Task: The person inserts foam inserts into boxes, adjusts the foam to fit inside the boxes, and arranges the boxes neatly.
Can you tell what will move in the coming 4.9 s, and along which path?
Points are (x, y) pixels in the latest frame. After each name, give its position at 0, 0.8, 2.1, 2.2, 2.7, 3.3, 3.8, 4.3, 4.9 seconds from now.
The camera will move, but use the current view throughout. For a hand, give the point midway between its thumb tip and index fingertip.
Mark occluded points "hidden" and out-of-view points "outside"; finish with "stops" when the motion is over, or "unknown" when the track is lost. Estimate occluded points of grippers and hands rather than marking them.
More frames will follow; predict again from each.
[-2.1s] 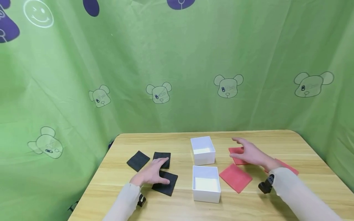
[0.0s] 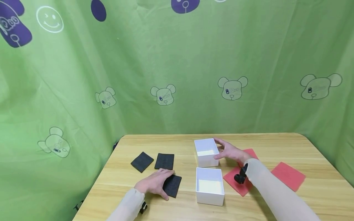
black foam square: (170, 185) (172, 182) (197, 145) (199, 145) (206, 146) (208, 146) (209, 147) stops
left hand: (181, 183) (183, 179) (206, 144) (208, 144) (214, 144) unknown

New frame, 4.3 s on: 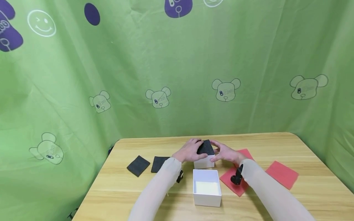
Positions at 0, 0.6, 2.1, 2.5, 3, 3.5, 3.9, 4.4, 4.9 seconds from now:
left hand: (213, 147) (216, 147) (210, 147) (207, 147) (208, 148) (215, 148) (216, 148) (195, 146) (181, 159)

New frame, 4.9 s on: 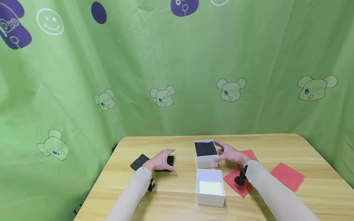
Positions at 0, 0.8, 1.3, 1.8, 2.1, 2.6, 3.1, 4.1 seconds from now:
black foam square: (170, 161) (172, 161) (172, 163) (176, 156) (182, 150) (196, 145) (205, 145) (210, 148)
left hand: (184, 158) (181, 162) (181, 163) (187, 153) (193, 148) (206, 144) (215, 144) (220, 147)

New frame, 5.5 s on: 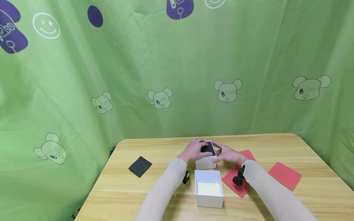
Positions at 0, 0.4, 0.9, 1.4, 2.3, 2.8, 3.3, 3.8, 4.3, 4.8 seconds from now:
left hand: (218, 149) (218, 148) (215, 150) (210, 149) (216, 150) (218, 151) (219, 151) (200, 146) (172, 154) (159, 159)

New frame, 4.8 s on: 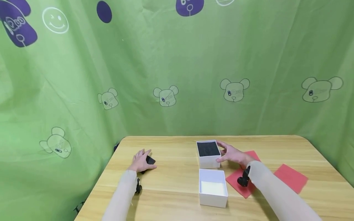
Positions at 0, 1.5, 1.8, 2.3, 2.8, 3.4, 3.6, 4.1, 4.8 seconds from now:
black foam square: (149, 161) (159, 165) (165, 164) (180, 153) (200, 146) (214, 148) stops
left hand: (163, 157) (166, 163) (172, 161) (187, 150) (206, 144) (219, 146) stops

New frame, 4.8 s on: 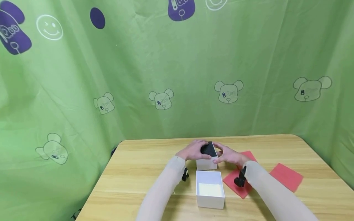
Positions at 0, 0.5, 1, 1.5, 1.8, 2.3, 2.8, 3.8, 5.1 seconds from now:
left hand: (218, 149) (218, 148) (218, 148) (219, 149) (219, 150) (212, 149) (207, 149) (211, 150) (214, 149)

